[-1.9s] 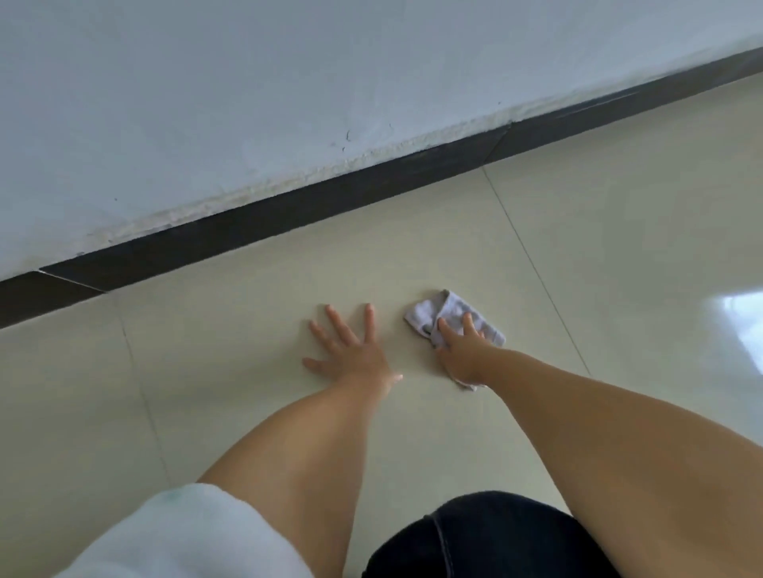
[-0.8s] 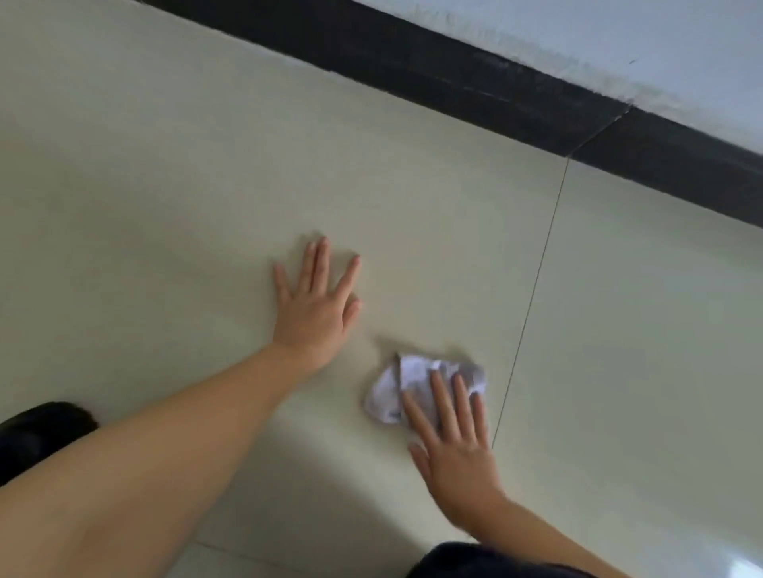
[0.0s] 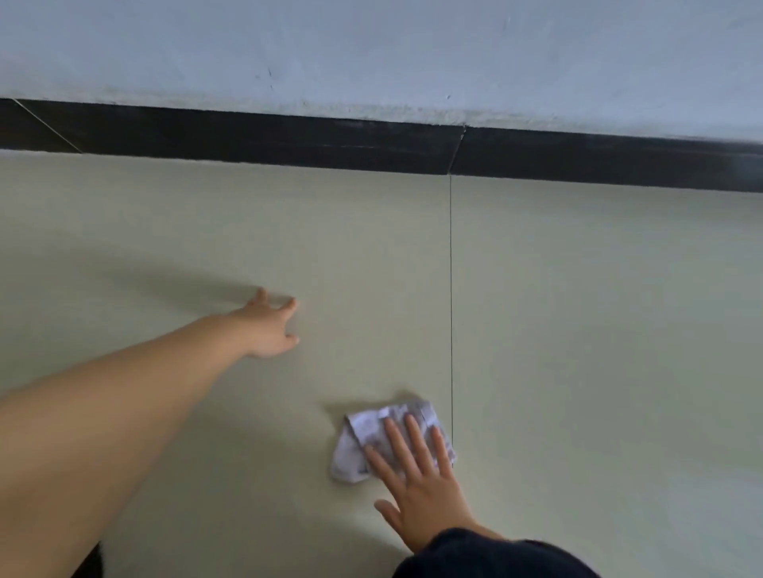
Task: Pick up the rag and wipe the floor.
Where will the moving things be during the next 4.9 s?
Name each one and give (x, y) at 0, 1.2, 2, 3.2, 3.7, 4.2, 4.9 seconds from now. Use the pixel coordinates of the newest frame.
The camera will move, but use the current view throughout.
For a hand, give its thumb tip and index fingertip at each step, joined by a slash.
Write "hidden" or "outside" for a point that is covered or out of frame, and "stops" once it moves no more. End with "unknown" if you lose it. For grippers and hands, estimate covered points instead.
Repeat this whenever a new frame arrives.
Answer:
pale purple cloth rag: (391, 440) (601, 398) (611, 312) (592, 222) (403, 403) (536, 408) (618, 341)
left hand: (298, 332)/(287, 292) (353, 366)/(353, 320) (351, 383)/(350, 322) (367, 401)/(350, 324) (352, 396)/(344, 327) (422, 404)/(428, 356) (452, 342)/(446, 325)
right hand: (380, 501)/(373, 441) (556, 405)/(589, 391) (568, 300)/(596, 293) (568, 223)/(584, 204) (385, 447)/(381, 408) (499, 416)/(522, 387) (586, 354)/(597, 329)

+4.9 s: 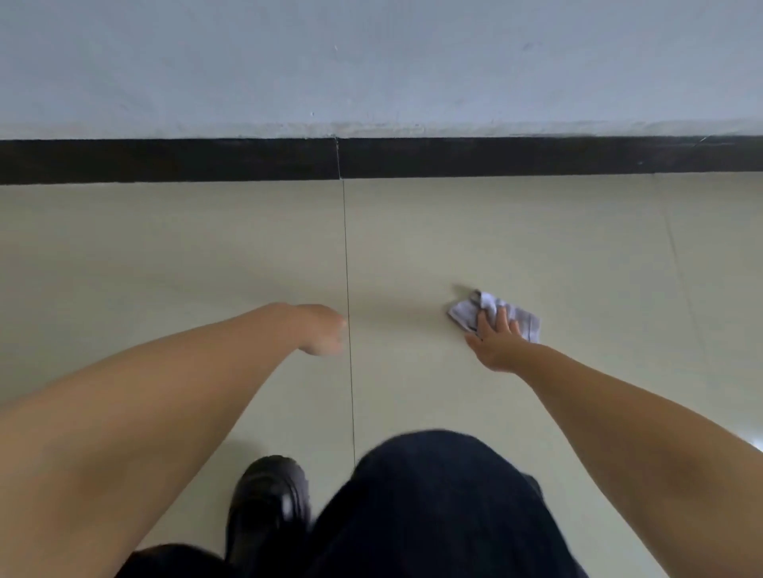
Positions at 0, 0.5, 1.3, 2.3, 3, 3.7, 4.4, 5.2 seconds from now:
pale purple cloth rag: (495, 318) (494, 331) (469, 272) (513, 245) (504, 257) (484, 376) (508, 399) (608, 222)
left hand: (337, 337)/(340, 321) (398, 316)/(395, 251) (386, 274)/(380, 237) (461, 332)/(452, 300) (471, 343)/(450, 301) (454, 319)/(442, 297) (479, 329)/(463, 310) (499, 319)/(485, 285)
right hand: (468, 332)/(481, 308) (481, 366)/(481, 327) (469, 304)/(455, 279) (497, 264)/(493, 235) (492, 281)/(488, 250) (486, 407)/(466, 373) (518, 430)/(494, 406) (597, 236)/(591, 212)

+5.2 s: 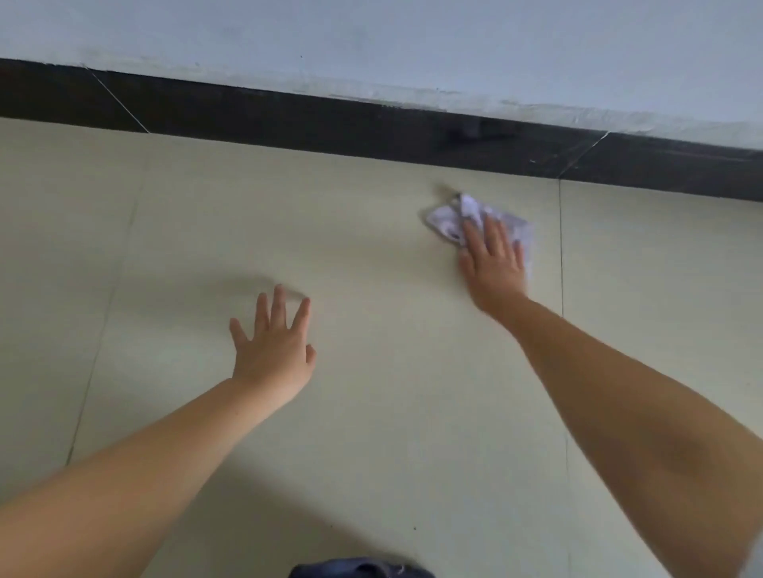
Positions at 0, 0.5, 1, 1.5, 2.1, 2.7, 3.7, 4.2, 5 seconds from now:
pale purple cloth rag: (482, 231) (428, 275) (563, 307) (558, 395) (585, 211) (597, 320) (660, 218) (694, 471) (475, 421)
left hand: (306, 334)/(303, 289) (333, 330)/(336, 284) (393, 281)/(399, 249) (470, 317)/(481, 251) (473, 327)/(476, 250) (477, 327)/(475, 248) (475, 330)/(474, 250) (478, 327)/(478, 247) (480, 325)/(476, 245)
right hand: (463, 246)/(468, 216) (416, 308)/(410, 270) (524, 323)/(541, 295) (562, 430)/(540, 393) (557, 227)/(569, 197) (579, 333)/(572, 312) (638, 220)/(646, 201) (653, 460)/(688, 440) (485, 455)/(465, 432)

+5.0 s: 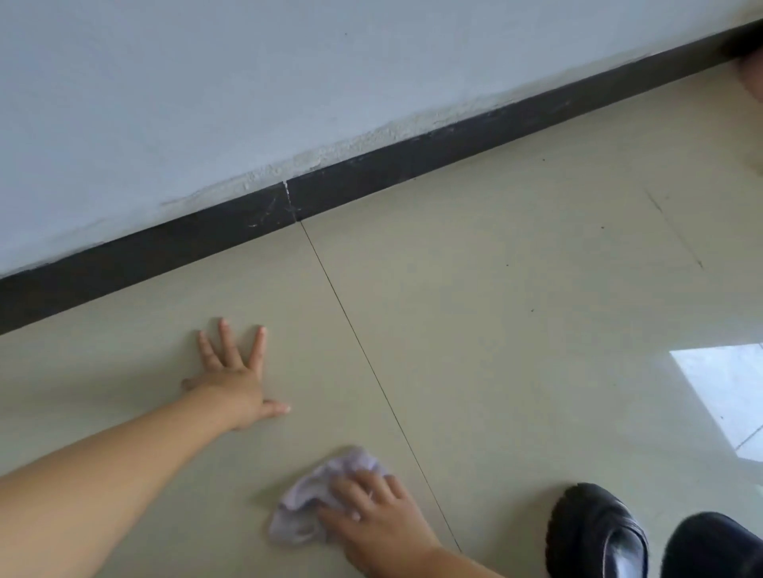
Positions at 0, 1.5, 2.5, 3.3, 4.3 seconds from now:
pale purple cloth rag: (328, 496) (304, 282) hidden hidden hidden
right hand: (348, 526)/(322, 515) (325, 311)/(288, 277) unknown

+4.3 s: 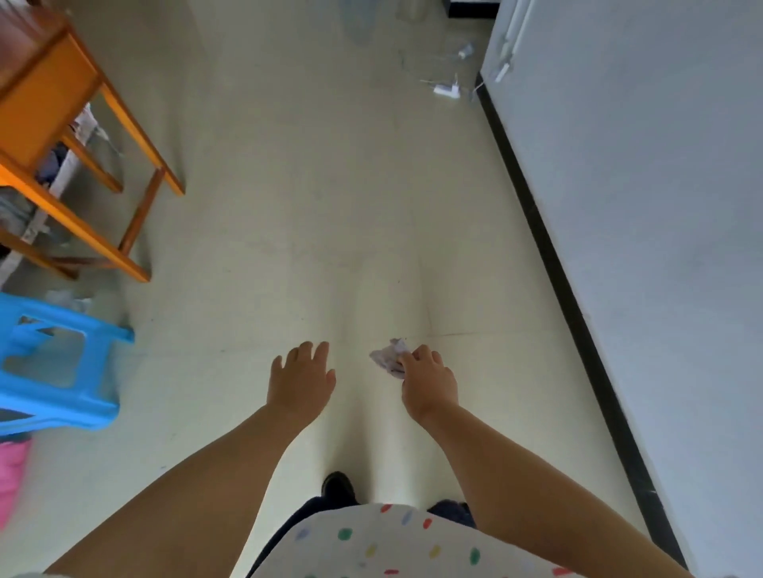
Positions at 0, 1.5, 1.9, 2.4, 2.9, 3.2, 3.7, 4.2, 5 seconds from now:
pale purple cloth rag: (392, 359) (353, 67) (353, 23) outside outside outside outside outside outside
left hand: (331, 366)/(323, 339) (311, 75)/(304, 70) (315, 24)/(311, 21) outside outside outside outside outside outside
right hand: (411, 378)/(399, 345) (365, 71)/(356, 57) (363, 26)/(355, 11) outside outside outside outside outside outside

